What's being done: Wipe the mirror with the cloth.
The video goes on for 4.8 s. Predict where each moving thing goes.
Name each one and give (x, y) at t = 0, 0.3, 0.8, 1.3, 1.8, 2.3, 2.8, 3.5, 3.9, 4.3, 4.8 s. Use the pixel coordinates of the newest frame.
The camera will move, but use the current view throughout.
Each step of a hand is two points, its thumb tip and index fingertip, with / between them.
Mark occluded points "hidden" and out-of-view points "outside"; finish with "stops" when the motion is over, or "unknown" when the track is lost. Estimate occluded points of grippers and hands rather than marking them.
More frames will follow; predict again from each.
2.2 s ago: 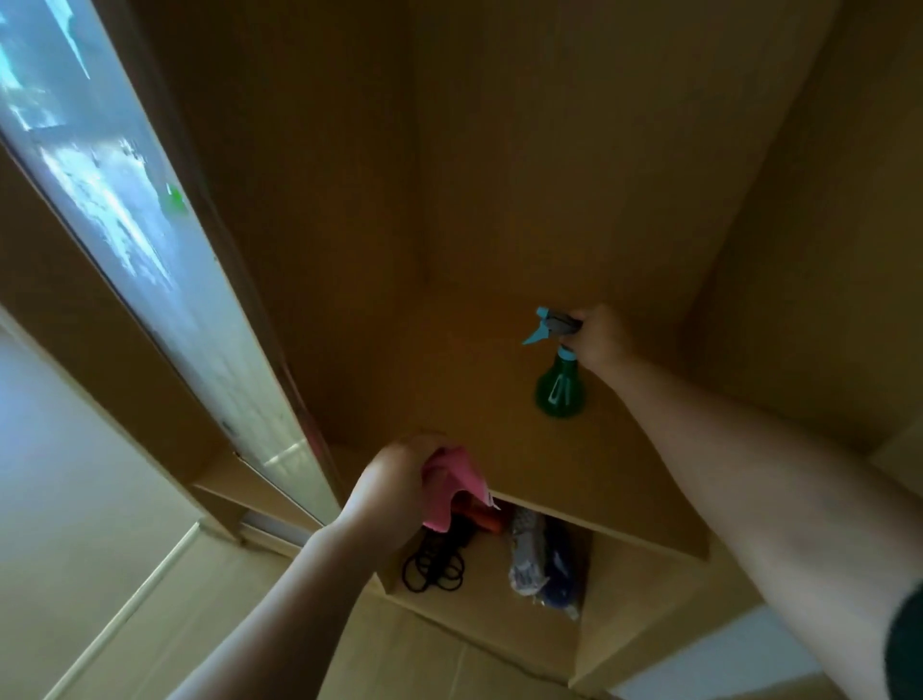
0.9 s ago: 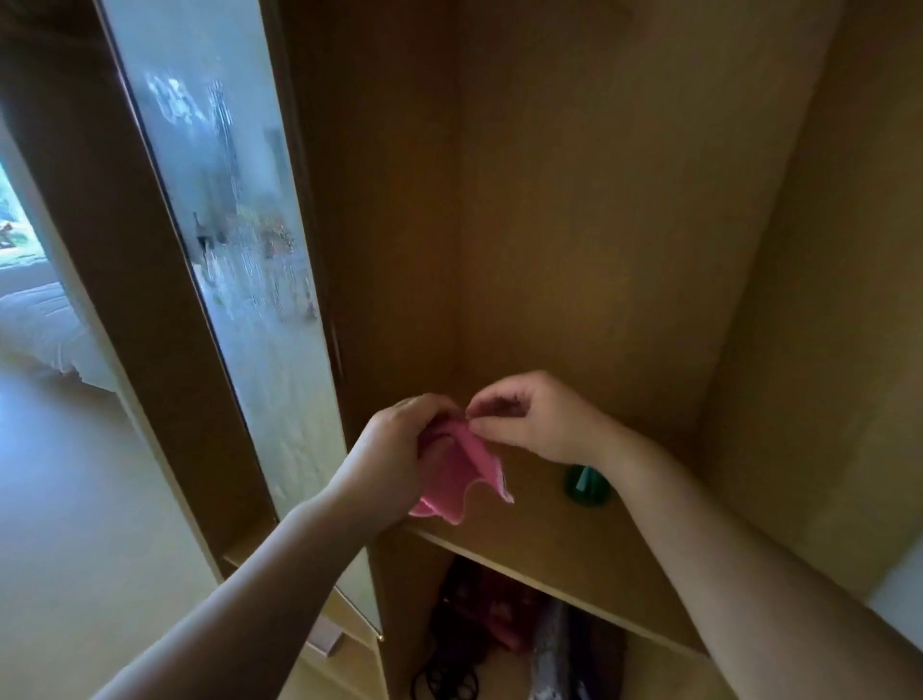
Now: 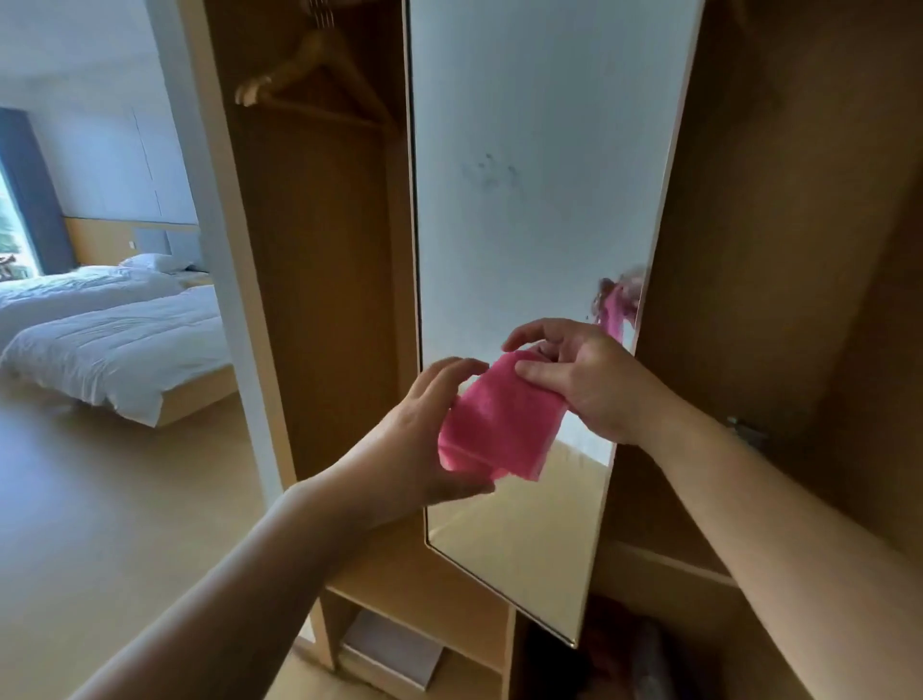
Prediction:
pink cloth: (503, 419) (508, 352) (503, 224) (520, 158) (600, 71) (596, 67) (620, 56) (637, 57) (661, 15) (663, 25) (635, 135)
left hand: (504, 489)/(496, 370) (492, 354)/(493, 322) (474, 155)/(482, 171) (504, 83)/(494, 102) outside outside/(535, 4) (417, 6)/(417, 5) (405, 77)/(402, 40) (408, 91)/(413, 74) (409, 118)/(417, 121) (406, 147)/(415, 165)
right hand: (513, 362)/(499, 352) (526, 299)/(513, 295) (526, 208)/(525, 167) (551, 106)/(550, 86) outside outside/(617, 0) (568, 50)/(586, 4) (587, 62)/outside outside (613, 18)/outside (592, 129)/(615, 75)

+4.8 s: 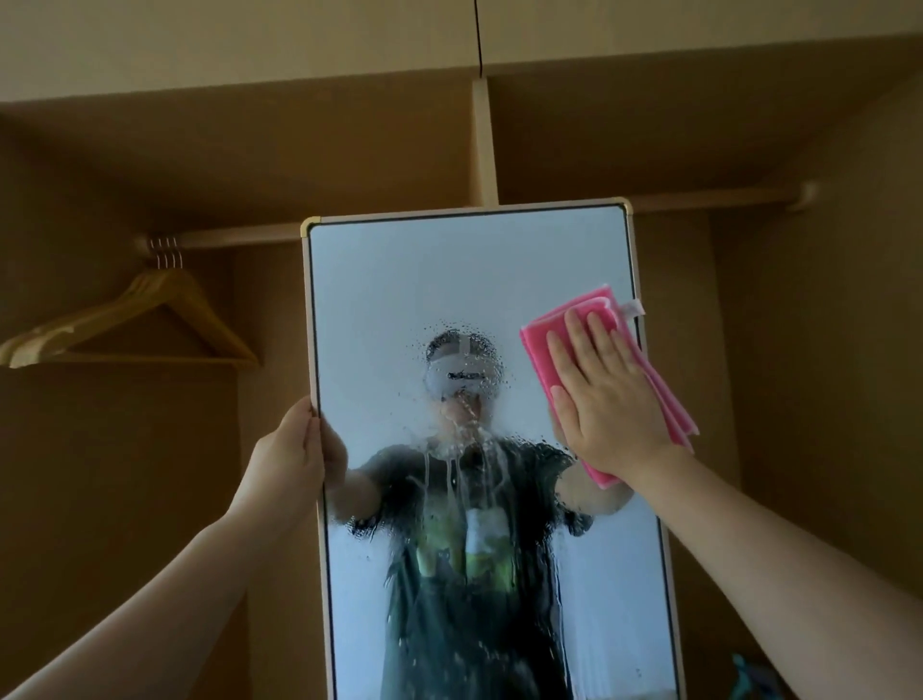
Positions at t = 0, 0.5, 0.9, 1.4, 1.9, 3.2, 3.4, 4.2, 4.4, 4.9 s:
pink cloth: (603, 385) (596, 415) (565, 338) (539, 282) (529, 336) (486, 312) (473, 275) (463, 366) (459, 415) (452, 478)
left hand: (313, 414)/(328, 436) (315, 420)/(328, 420) (315, 420)/(332, 442) (313, 419)/(331, 429) (316, 418)/(332, 407) (316, 420)/(325, 402) (315, 422)/(321, 394) (315, 423)/(329, 416) (315, 424)/(325, 405) (315, 424)/(325, 407)
right hand: (554, 381)/(559, 328) (547, 413)/(545, 358) (516, 332)/(514, 283) (490, 273)/(491, 226) (481, 330)/(488, 281) (447, 316)/(447, 264) (434, 278)/(434, 227) (422, 370)/(425, 317) (418, 418)/(423, 362) (409, 482)/(412, 419)

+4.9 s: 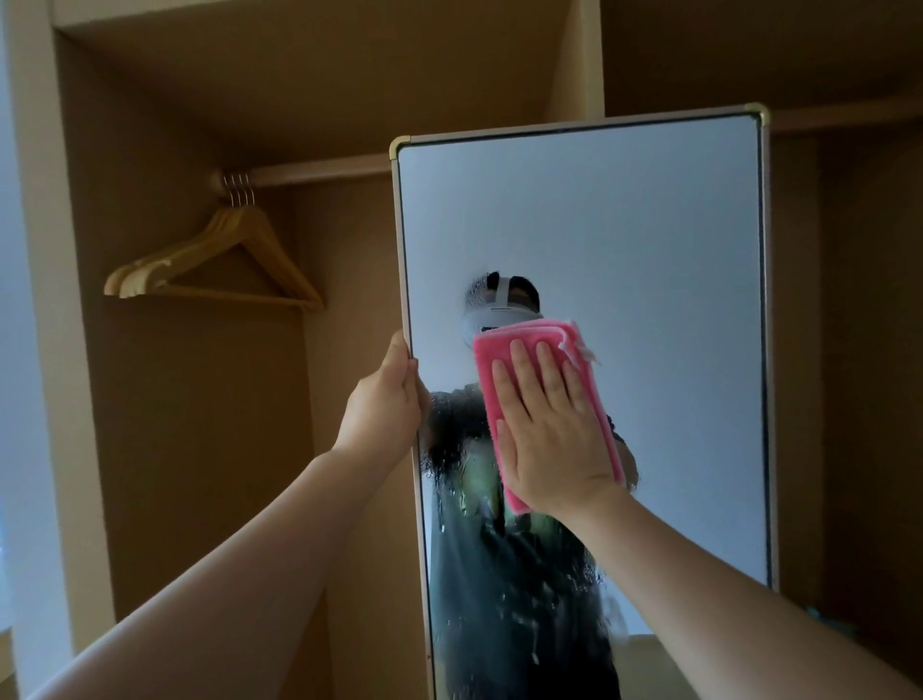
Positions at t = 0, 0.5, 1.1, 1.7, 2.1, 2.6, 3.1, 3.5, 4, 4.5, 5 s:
pink cloth: (545, 414) (537, 391) (496, 262) (467, 204) (461, 254) (470, 372) (484, 433) (482, 432) (479, 429) (484, 539) (496, 530)
left hand: (407, 356)/(414, 341) (405, 354)/(419, 343) (410, 361)/(414, 338) (409, 360)/(404, 325) (407, 361)/(407, 327) (412, 371)/(421, 331) (404, 406)/(422, 375) (411, 470)/(422, 444) (413, 500)/(426, 468) (411, 510)/(427, 472) (413, 497)/(422, 471)
right hand: (500, 417)/(504, 355) (491, 392)/(490, 333) (449, 264)/(447, 209) (415, 208)/(414, 154) (408, 263)/(404, 207) (418, 378)/(415, 314) (433, 444)/(429, 376) (437, 440)/(430, 379) (430, 432)/(425, 371) (438, 554)/(434, 488) (461, 549)/(439, 489)

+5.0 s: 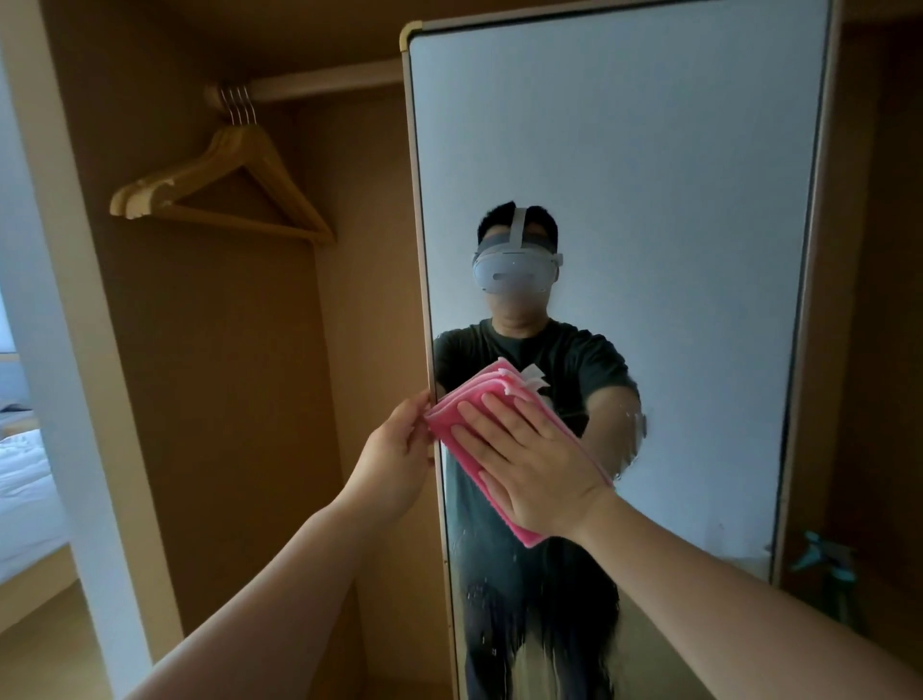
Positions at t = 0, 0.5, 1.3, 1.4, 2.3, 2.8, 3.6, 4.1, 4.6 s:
pink cloth: (512, 450) (562, 391) (617, 480) (616, 480) (715, 385) (742, 413) (735, 510) (728, 561) (726, 559)
left hand: (431, 419)/(439, 396) (422, 420)/(440, 404) (425, 420)/(441, 408) (426, 421)/(442, 410) (428, 418)/(446, 414) (429, 421)/(448, 414) (433, 537)/(442, 502) (441, 561)/(448, 524) (438, 562)/(448, 524)
right hand: (478, 468)/(456, 412) (529, 399)/(515, 343) (584, 488)/(579, 430) (584, 487)/(580, 429) (666, 385)/(676, 323) (697, 403)/(721, 347) (692, 508)/(711, 449) (682, 564)/(697, 507) (679, 561)/(694, 507)

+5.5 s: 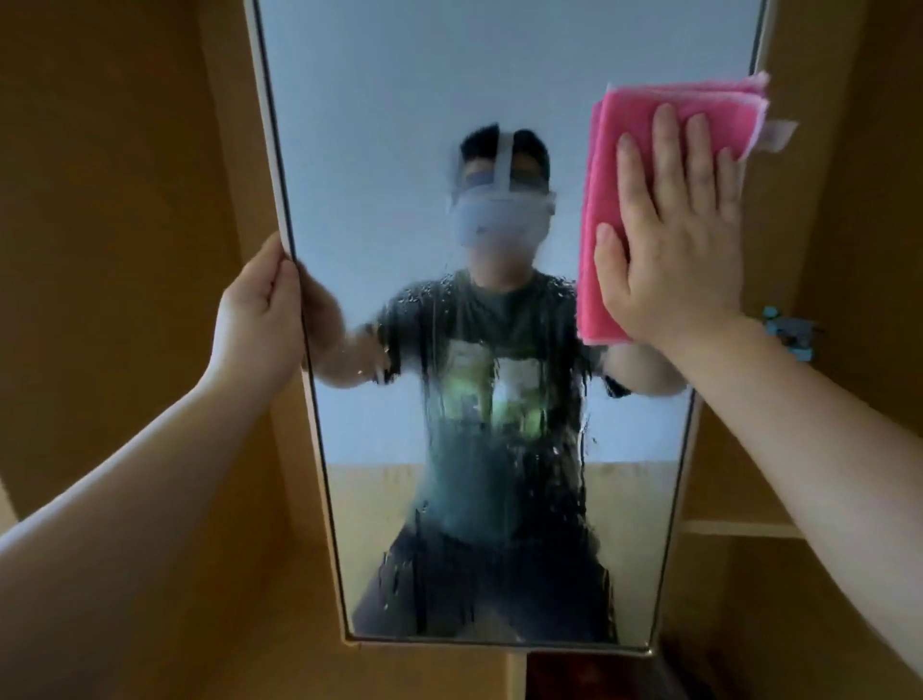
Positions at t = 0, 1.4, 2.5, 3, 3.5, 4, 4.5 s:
pink cloth: (668, 211) (612, 388) (566, 186) (504, 387) (503, 380) (505, 180) (466, 116)
left hand: (284, 262)/(318, 257) (294, 330)/(292, 275) (281, 326)/(280, 272) (285, 321)/(295, 274) (288, 322)/(290, 267) (285, 323)/(285, 268) (288, 321)/(282, 265)
right hand: (602, 213)/(637, 123) (571, 383)/(582, 314) (522, 204)/(515, 108) (472, 399)/(456, 334) (474, 389)/(454, 326) (460, 199)/(452, 94) (419, 135)/(401, 34)

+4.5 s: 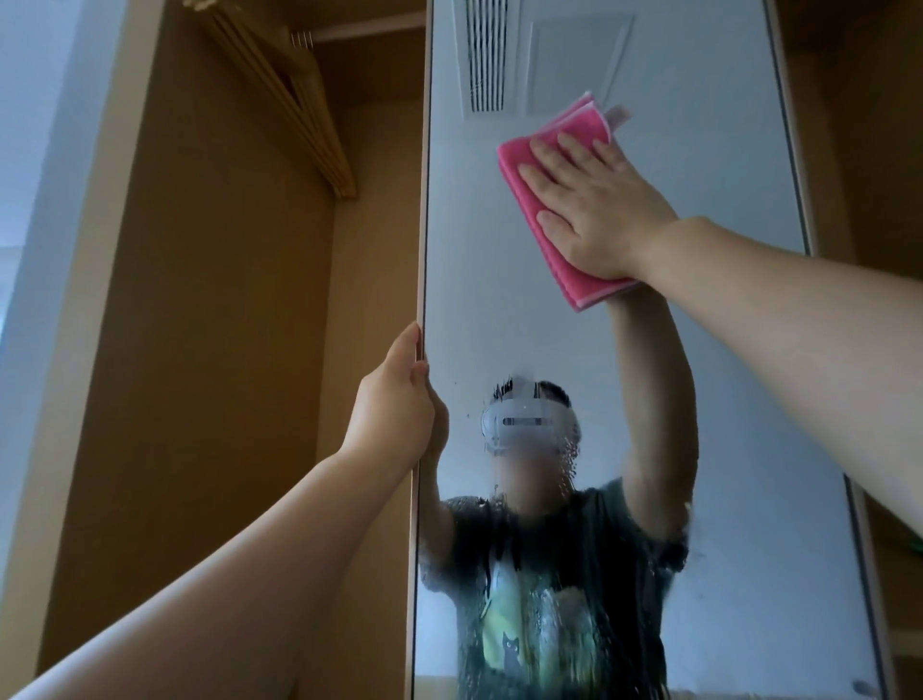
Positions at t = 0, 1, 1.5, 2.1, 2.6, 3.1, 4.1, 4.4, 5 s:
pink cloth: (574, 202) (533, 445) (551, 347) (517, 237) (492, 296) (492, 421) (485, 420) (484, 423) (471, 568)
left hand: (412, 356)/(412, 313) (413, 357)/(419, 316) (408, 360)/(418, 316) (411, 360)/(415, 315) (411, 358)/(428, 316) (414, 365)/(433, 363) (386, 621)/(422, 559) (384, 635)/(417, 571) (380, 656)/(421, 556)
right hand: (541, 210)/(526, 158) (504, 460)/(477, 399) (516, 350)/(495, 295) (478, 227)/(471, 174) (448, 298)/(437, 241) (437, 419)/(431, 353) (446, 433)/(435, 368) (442, 435)/(438, 371) (416, 574)/(427, 492)

